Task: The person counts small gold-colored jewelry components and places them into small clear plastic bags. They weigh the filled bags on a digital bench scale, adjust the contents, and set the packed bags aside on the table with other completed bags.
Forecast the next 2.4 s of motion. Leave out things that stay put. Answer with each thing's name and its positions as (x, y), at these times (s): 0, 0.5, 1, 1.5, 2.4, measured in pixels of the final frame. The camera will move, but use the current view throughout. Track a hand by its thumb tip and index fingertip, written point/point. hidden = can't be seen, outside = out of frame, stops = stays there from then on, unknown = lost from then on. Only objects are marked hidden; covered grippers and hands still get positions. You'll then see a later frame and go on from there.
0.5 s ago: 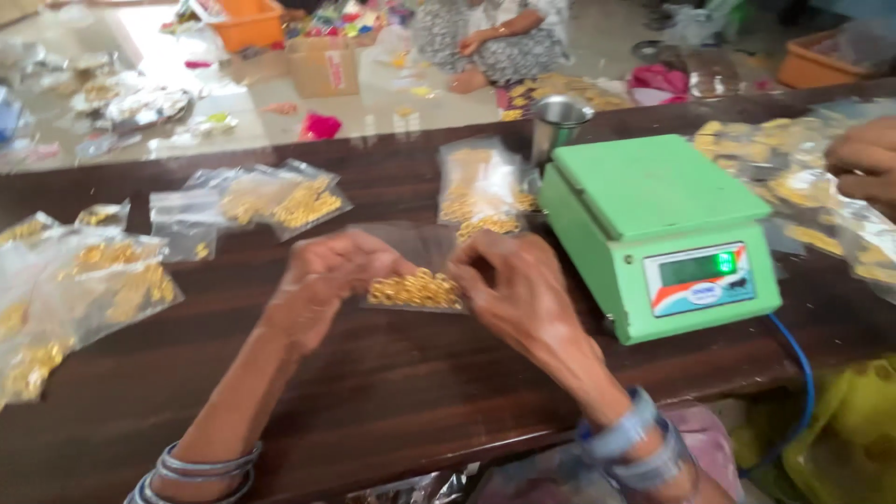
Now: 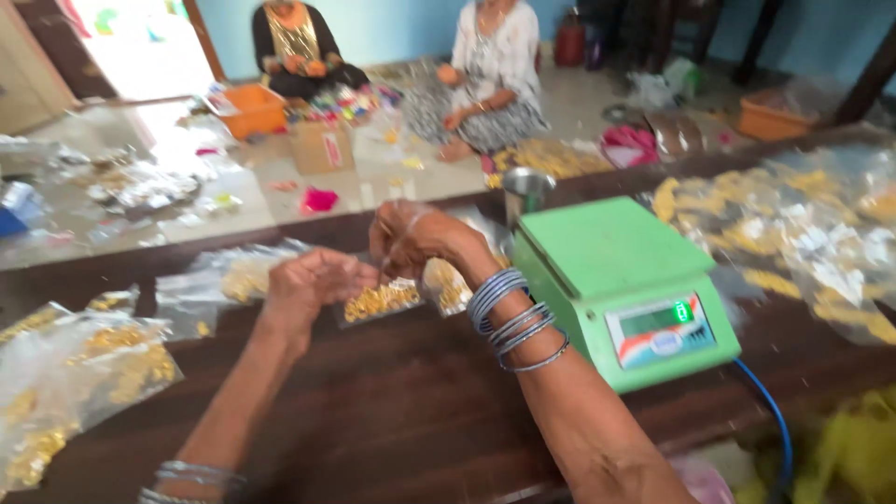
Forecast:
left hand: (349, 268)/(353, 269) (335, 287)/(342, 294) (330, 284)/(341, 291) (345, 294)/(345, 297) (342, 306)/(338, 298)
right hand: (387, 274)/(387, 261) (394, 264)/(383, 265) (385, 279)/(384, 275) (390, 286)/(389, 283) (402, 281)/(394, 277)

